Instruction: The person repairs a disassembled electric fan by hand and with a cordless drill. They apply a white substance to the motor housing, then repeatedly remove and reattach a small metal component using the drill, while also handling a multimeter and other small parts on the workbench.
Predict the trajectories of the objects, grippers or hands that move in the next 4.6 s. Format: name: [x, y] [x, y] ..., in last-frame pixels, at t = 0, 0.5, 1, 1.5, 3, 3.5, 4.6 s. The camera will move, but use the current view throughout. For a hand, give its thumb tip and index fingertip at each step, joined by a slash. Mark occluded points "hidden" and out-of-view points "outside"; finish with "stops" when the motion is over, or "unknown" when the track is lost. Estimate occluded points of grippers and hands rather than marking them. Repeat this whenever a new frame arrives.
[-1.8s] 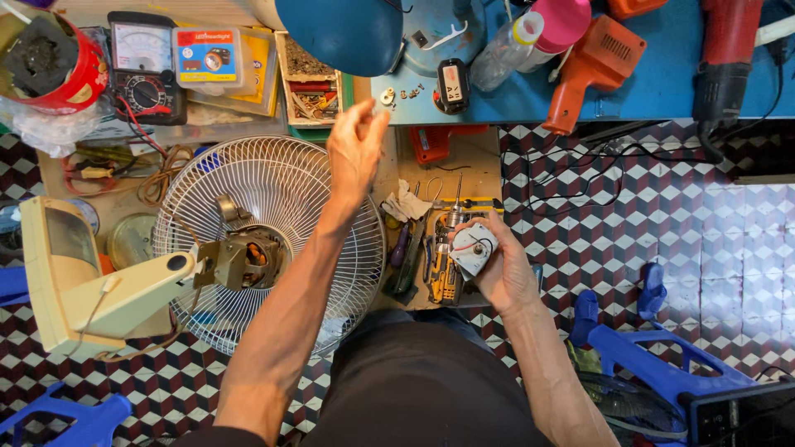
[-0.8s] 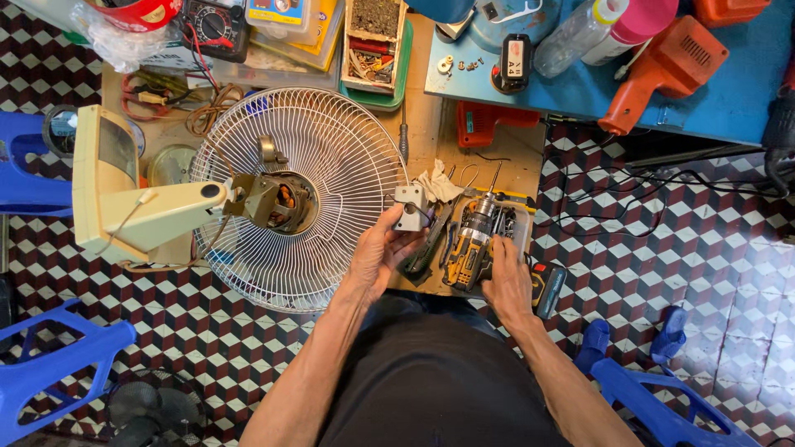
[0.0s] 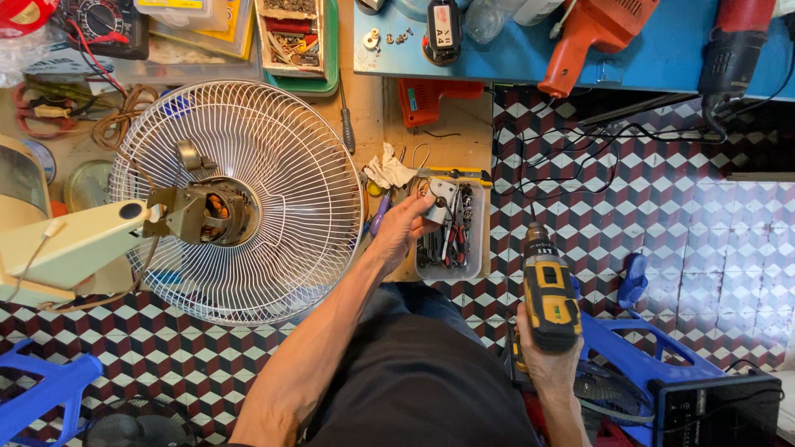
small gray motor with mounting plate: [437, 200] [417, 190] [443, 193] hidden hidden hidden hidden
yellow and black cordless drill: [549, 300] [523, 281] [546, 285] [471, 228] [351, 197] [337, 178] [354, 189]
round silver oscillation motor: [189, 155] [189, 155] [189, 155] [189, 155] [235, 160] [165, 149] [166, 161]
cream electric fan with wire guard: [215, 211] [215, 211] [215, 211] [215, 211] [252, 210] [222, 208] [228, 204]
left hand: [427, 199]/[437, 194] [391, 182]/[442, 195] [439, 192]/[441, 195] [345, 212]/[335, 191] [227, 142]/[225, 171] [138, 156]/[148, 136] [146, 174]/[150, 143]
right hand: [517, 313]/[524, 302] [504, 305]/[516, 286] [527, 313]/[543, 296] [449, 247]/[454, 233] [321, 232]/[321, 218] [315, 220]/[316, 213] [334, 230]/[339, 224]

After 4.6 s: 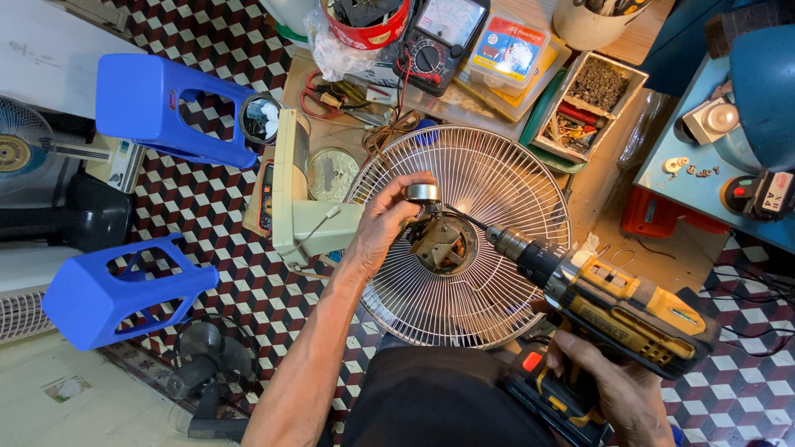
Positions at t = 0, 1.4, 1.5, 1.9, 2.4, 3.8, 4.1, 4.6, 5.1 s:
yellow and black cordless drill: [609, 310] [589, 312] [587, 314] [561, 332] [553, 345] [594, 331] [597, 337] [608, 351] [608, 351]
round silver oscillation motor: [422, 195] [416, 209] [417, 210] [416, 214] [416, 214] [411, 235] [430, 240] [452, 245] [453, 243]
small black crank piece: hidden hidden hidden hidden hidden [418, 230] [435, 232] [468, 239] [469, 238]
left hand: [417, 209]/[431, 184] [407, 193]/[421, 191] [409, 194]/[418, 190] [406, 207]/[420, 204] [408, 204]/[418, 201] [397, 206]/[413, 218] [417, 216]/[424, 224] [447, 228]/[461, 233] [445, 234]/[459, 229]
right hand: [562, 335]/[562, 327] [551, 342]/[552, 334] [552, 350]/[551, 333] [541, 378]/[525, 348] [555, 392]/[522, 369] [596, 356]/[621, 310] [595, 371]/[620, 319] [520, 288]/[521, 271] [482, 243]/[473, 240]

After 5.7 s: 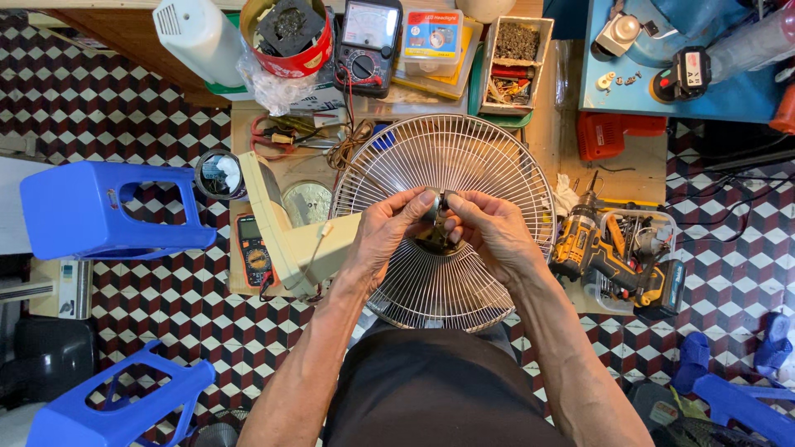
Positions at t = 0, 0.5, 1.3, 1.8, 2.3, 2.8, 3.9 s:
yellow and black cordless drill: [588, 248] [588, 248] [592, 239] [658, 305] [628, 296] [632, 316] [621, 310]
round silver oscillation motor: [434, 206] [436, 205] [410, 203] [407, 198] [418, 190] [438, 198] [446, 200]
small black crank piece: [445, 200] [447, 199] [419, 186] [412, 190] [425, 180] [451, 190] [457, 192]
left hand: [424, 201]/[430, 193] [428, 200]/[431, 190] [401, 194]/[404, 185] [436, 199]/[421, 175] [435, 193]/[439, 171] [461, 203]/[451, 185] [464, 207]/[455, 187]
right hand: [457, 200]/[446, 198] [457, 199]/[444, 195] [600, 267]/[616, 216] [607, 323]/[613, 299] [575, 311]/[579, 304] [574, 335]/[589, 313] [573, 327]/[583, 308]

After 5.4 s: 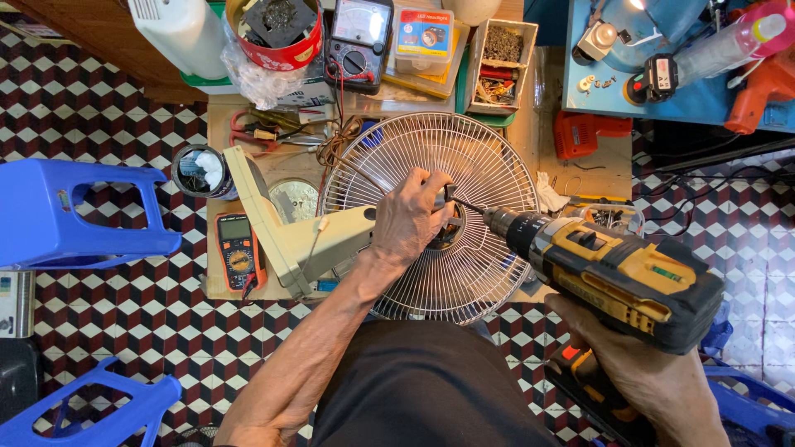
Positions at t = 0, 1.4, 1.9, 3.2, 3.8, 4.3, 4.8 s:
yellow and black cordless drill: [609, 279] [581, 259] [555, 255] [563, 250] stops
round silver oscillation motor: [441, 197] [424, 209] [414, 217] [428, 205] stops
left hand: [453, 202]/[449, 188] [449, 211]/[440, 199] [440, 221]/[435, 206] [446, 229]/[438, 172] [451, 230]/[446, 186] stops
right hand: [561, 310]/[567, 292] [576, 292]/[615, 246] [567, 281]/[568, 235] [454, 198]/[441, 193] [452, 203]/[441, 201] [455, 202]/[446, 201] [457, 204]/[444, 193]

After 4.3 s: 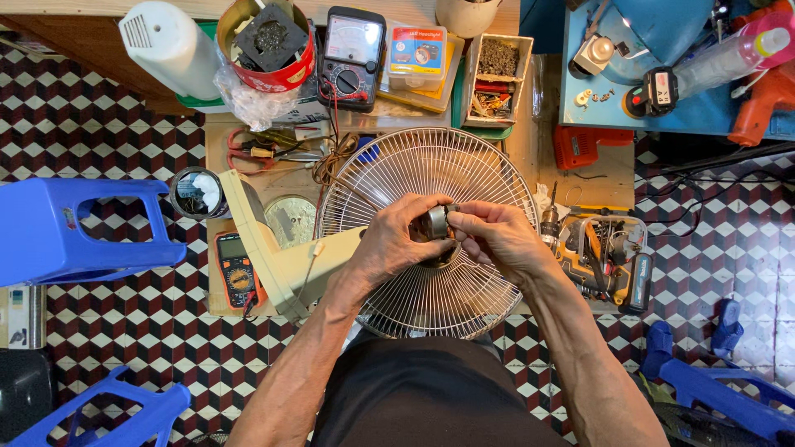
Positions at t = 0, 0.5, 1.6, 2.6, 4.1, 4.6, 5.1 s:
small gray motor with mounting plate: hidden hidden hidden hidden [589, 246] [612, 218] [597, 183]
round silver oscillation motor: [435, 222] [434, 219] [390, 214] [383, 211] [375, 190] stops
small black crank piece: [451, 210] [452, 208] [582, 166] [546, 276] [722, 304] [710, 253] [627, 172]
left hand: [453, 246]/[451, 202] [452, 246]/[448, 203] [413, 233]/[410, 200] [372, 183]/[383, 189] [597, 258]/[581, 252] [611, 222]/[600, 210] [596, 195]/[560, 164]
right hand: [457, 216]/[448, 214] [458, 219]/[446, 207] [567, 174]/[563, 163] [548, 289]/[541, 280] [725, 313]/[711, 301] [718, 264]/[698, 247] [638, 181]/[614, 175]

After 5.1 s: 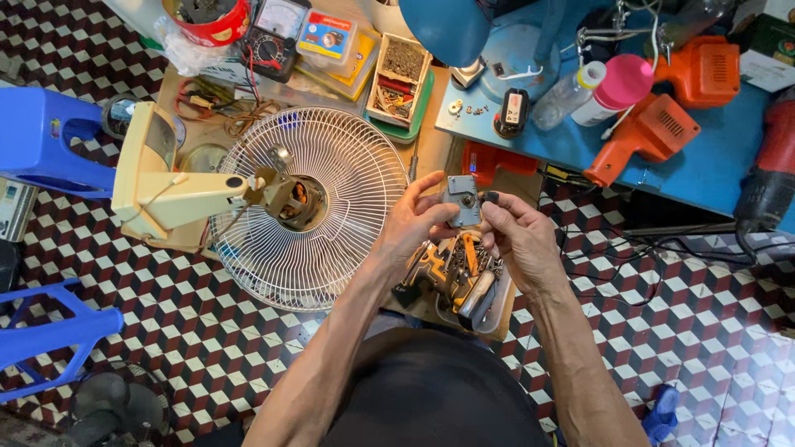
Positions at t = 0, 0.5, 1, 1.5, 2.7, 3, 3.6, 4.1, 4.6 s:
small gray motor with mounting plate: [462, 201] [454, 163] [427, 147] [428, 152] [431, 165] [431, 163] [427, 168] [423, 182] [408, 183]
small black crank piece: [489, 196] [478, 155] [450, 141] [448, 147] [453, 164] [451, 158] [445, 160] [442, 177] [417, 175]
left hand: [449, 208]/[440, 178] [440, 178]/[448, 148] [424, 154]/[433, 131] [422, 151]/[435, 142] [424, 166]/[436, 152] [430, 170]/[437, 149] [429, 183]/[433, 154] [418, 181]/[426, 168] [385, 164]/[421, 179]
right hand: [492, 206]/[482, 199] [484, 163]/[478, 165] [459, 142]/[452, 144] [460, 149]/[447, 155] [460, 166]/[454, 166] [457, 165]/[451, 159] [446, 172]/[443, 162] [453, 185]/[444, 181] [451, 182]/[441, 187]

